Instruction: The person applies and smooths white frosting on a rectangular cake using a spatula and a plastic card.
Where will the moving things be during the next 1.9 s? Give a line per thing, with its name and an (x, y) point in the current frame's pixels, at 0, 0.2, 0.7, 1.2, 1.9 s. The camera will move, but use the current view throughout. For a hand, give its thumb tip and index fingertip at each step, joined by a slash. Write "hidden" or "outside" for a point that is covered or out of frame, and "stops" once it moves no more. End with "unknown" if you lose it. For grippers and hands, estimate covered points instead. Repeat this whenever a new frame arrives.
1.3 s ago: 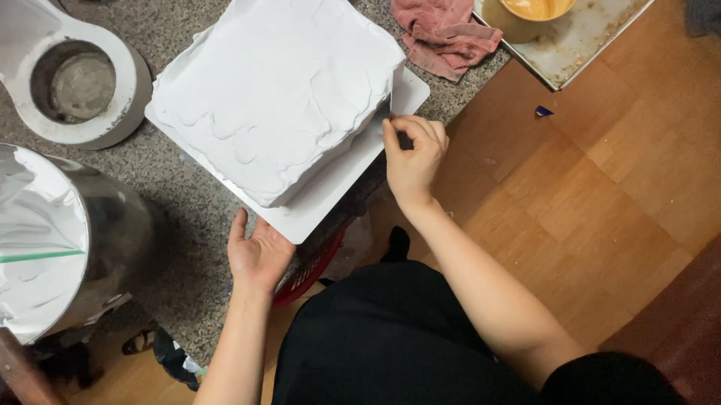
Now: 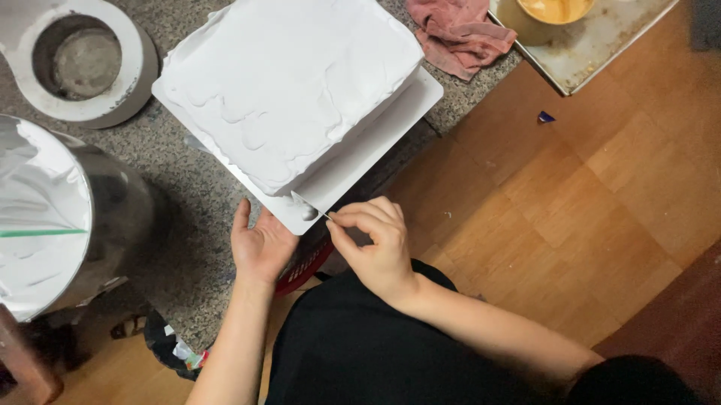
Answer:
black plastic card: (311, 208) (290, 204) (26, 188) (14, 135) (101, 120)
left hand: (241, 198)/(271, 181) (243, 200)/(273, 183) (256, 230)/(283, 211) (248, 232)/(273, 206) (247, 228)/(270, 205)
right hand: (328, 222)/(331, 223) (303, 226)/(315, 212) (64, 184)/(30, 185) (26, 120)/(26, 118) (100, 103)/(101, 96)

